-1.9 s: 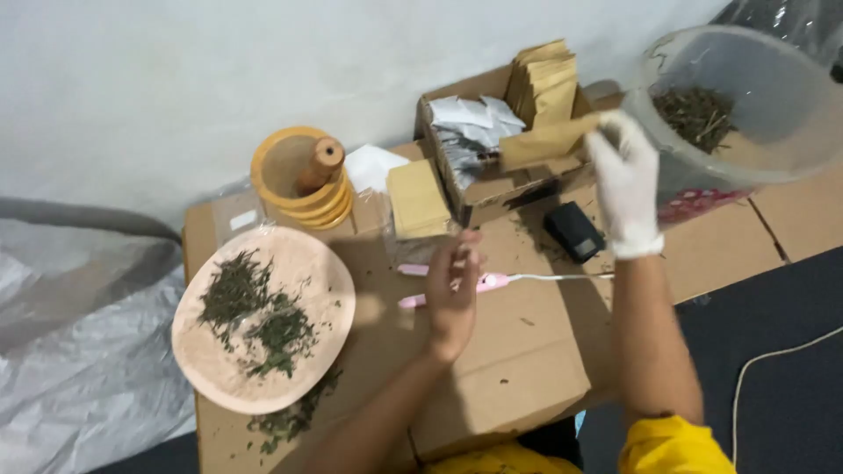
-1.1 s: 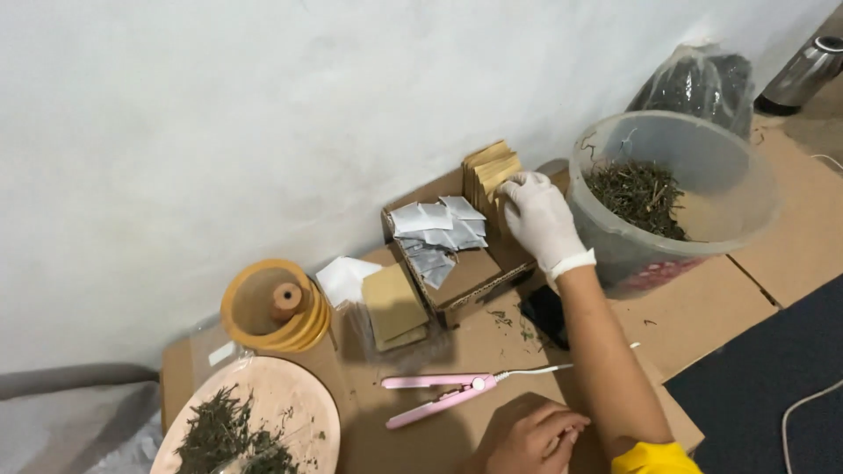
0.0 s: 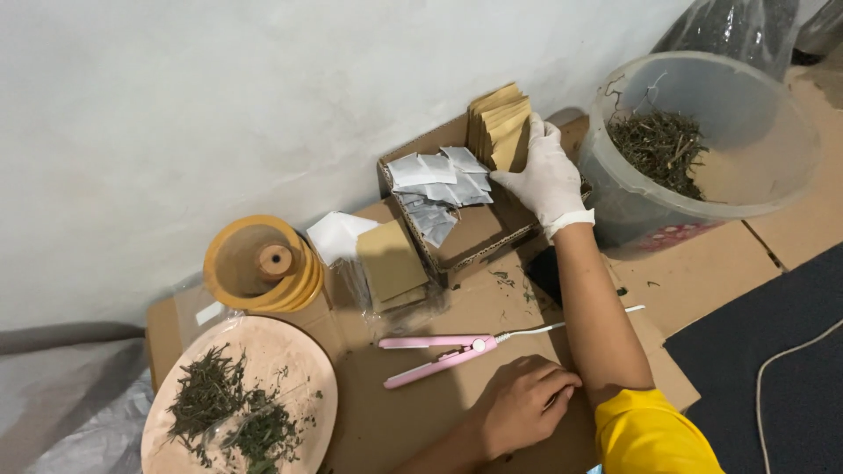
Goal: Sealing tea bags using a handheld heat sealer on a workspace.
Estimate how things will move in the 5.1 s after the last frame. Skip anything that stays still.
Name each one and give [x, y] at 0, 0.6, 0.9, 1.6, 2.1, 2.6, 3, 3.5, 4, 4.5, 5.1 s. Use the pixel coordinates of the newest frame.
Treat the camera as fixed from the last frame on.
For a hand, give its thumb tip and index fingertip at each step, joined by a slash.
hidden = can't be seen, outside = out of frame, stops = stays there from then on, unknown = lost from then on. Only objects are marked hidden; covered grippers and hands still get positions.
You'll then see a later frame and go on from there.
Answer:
kraft paper pouch: [391, 261] [391, 261] [391, 261] [391, 261] [391, 261] [391, 261] [391, 261] [391, 261] [391, 261] [363, 256] [389, 310]
left hand: [571, 387]/[578, 386] [570, 388]/[579, 386] [568, 390]/[577, 385] [568, 389]/[577, 385] [569, 390]/[577, 388] [570, 390]/[578, 387] [570, 389]/[578, 386] [570, 389]/[579, 388] [565, 392]/[581, 387] [431, 376]/[436, 364] [373, 364]/[344, 345]
right hand: [491, 176]/[535, 114] [495, 155]/[545, 100] [494, 160]/[542, 104] [496, 164]/[540, 103] [495, 160]/[547, 126] [495, 166]/[550, 108] [496, 169]/[545, 105] [496, 173]/[543, 108] [497, 152]/[550, 91] [375, 304]/[362, 278] [408, 348]/[394, 340]

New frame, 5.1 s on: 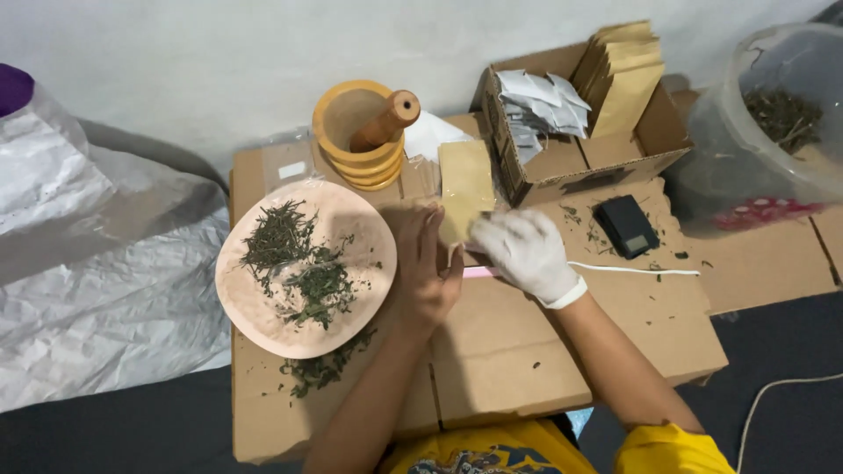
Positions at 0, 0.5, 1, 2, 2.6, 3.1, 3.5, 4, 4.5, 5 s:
kraft paper pouch: [464, 213] [452, 250] [454, 246] [452, 269] [440, 244] [456, 259] [450, 262] [445, 257] [441, 252] [459, 254]
left hand: [459, 241]/[443, 213] [465, 254]/[454, 256] [459, 247]/[457, 246] [476, 265]/[485, 235] [449, 265]/[466, 228] [435, 269]/[457, 224] [434, 273]/[461, 230] [459, 267]/[453, 224] [442, 245]/[437, 217] [433, 280]/[454, 222]
right hand: [484, 243]/[473, 233] [475, 256]/[467, 242] [471, 250]/[471, 237] [476, 277]/[480, 269] [463, 272]/[471, 263] [477, 272]/[497, 275] [479, 290]/[482, 273] [467, 299]/[463, 282] [457, 299]/[458, 284] [477, 309]/[497, 290]

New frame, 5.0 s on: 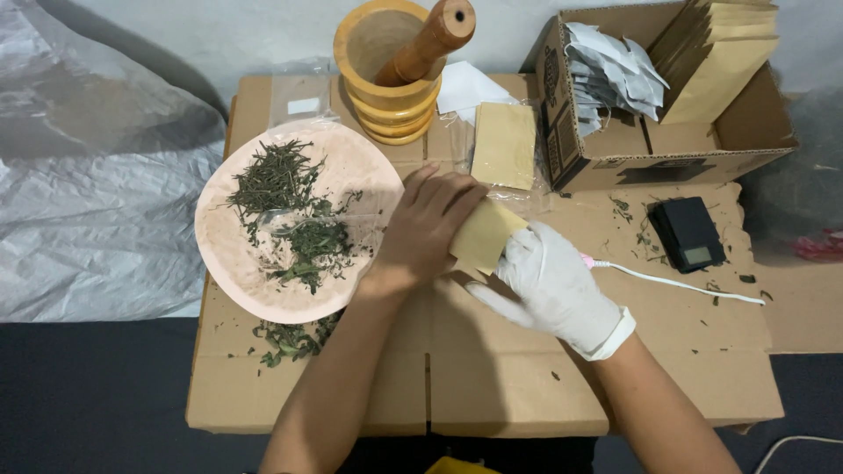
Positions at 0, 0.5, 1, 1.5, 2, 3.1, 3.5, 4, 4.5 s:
kraft paper pouch: [482, 232] [479, 216] [484, 232] [462, 221] [473, 232] [497, 284] [493, 295] stops
pink handheld heat sealer: [585, 261] [585, 261] [585, 261] [585, 261] [526, 254] [561, 244] [561, 244] [546, 231] [558, 197]
white tea bag: hidden hidden hidden hidden hidden hidden [502, 197] [460, 214] [472, 220]
left hand: [447, 257]/[485, 190] [458, 215]/[472, 153] [458, 243]/[493, 192] [486, 249]/[465, 189] [472, 260]/[486, 188] [504, 343]/[516, 242] [511, 270]/[464, 176] [468, 209]/[482, 211] [476, 218]/[475, 205]
right hand: [493, 299]/[521, 280] [479, 300]/[476, 249] [486, 299]/[506, 272] [509, 234]/[517, 212] [505, 267]/[518, 212] outside/[656, 9] [552, 169]/[554, 183] [520, 252]/[546, 195] [541, 211]/[560, 168]

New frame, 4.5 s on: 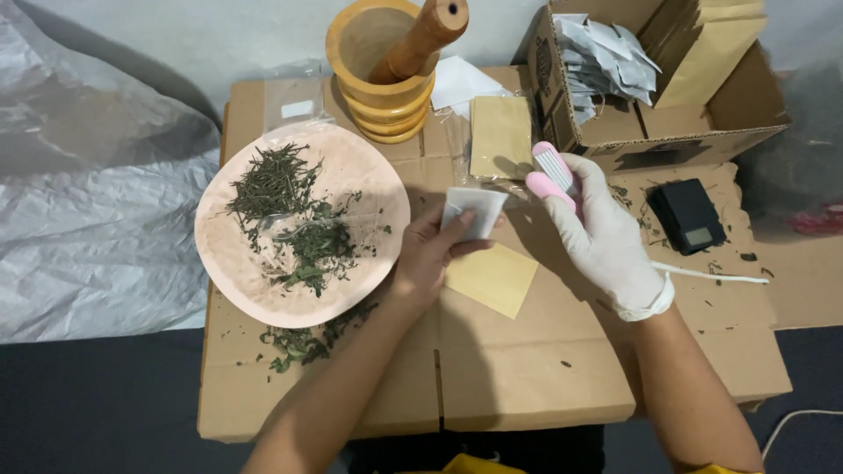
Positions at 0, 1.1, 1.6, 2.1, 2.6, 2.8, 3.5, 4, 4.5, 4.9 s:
pink handheld heat sealer: [558, 184] [523, 231] [526, 237] [527, 237] [527, 237] [527, 237] [525, 242] [521, 242] [520, 246] [513, 246]
white tea bag: [473, 213] [483, 232] [482, 247] [483, 243] [486, 243] [486, 244] [486, 249] [486, 252] hidden hidden
left hand: [477, 211]/[476, 198] [495, 236]/[489, 236] [497, 251]/[498, 253] [495, 249]/[502, 252] [507, 248]/[518, 240] [509, 251]/[520, 236] [502, 259]/[518, 246] [505, 253]/[519, 234] [511, 261]/[510, 224] [498, 255]/[500, 226]
right hand: [542, 200]/[558, 157] [492, 252]/[511, 209] [498, 244]/[513, 237] [490, 250]/[517, 224] [492, 249]/[520, 233] [492, 252]/[522, 236] [498, 252]/[515, 239] [507, 253]/[528, 248] [507, 251]/[526, 246] [493, 283]/[508, 227]

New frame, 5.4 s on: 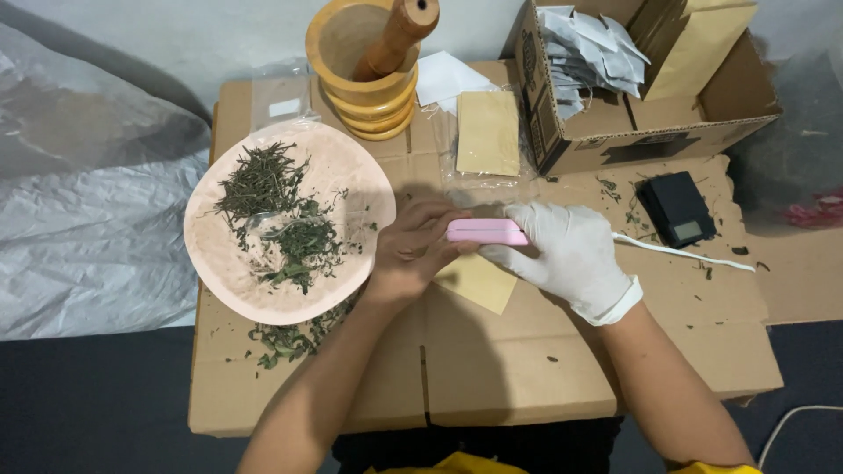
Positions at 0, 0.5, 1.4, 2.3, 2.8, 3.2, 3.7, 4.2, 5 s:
pink handheld heat sealer: [490, 232] [497, 226] [500, 219] [497, 257] [494, 256] [492, 245] stops
white tea bag: hidden hidden [484, 249] [482, 286] stops
left hand: [473, 245]/[468, 217] [479, 243]/[476, 211] [484, 239]/[484, 227] [503, 273]/[499, 251] [496, 265]/[482, 263] [491, 237]/[473, 272] [501, 233]/[475, 269] [505, 233]/[469, 271] [501, 230]/[467, 271]
right hand: [488, 252]/[503, 220] [494, 238]/[517, 224] [501, 225]/[530, 213] [495, 268]/[512, 251] [490, 267]/[507, 248] [512, 217]/[537, 247] [512, 223]/[539, 249] stops

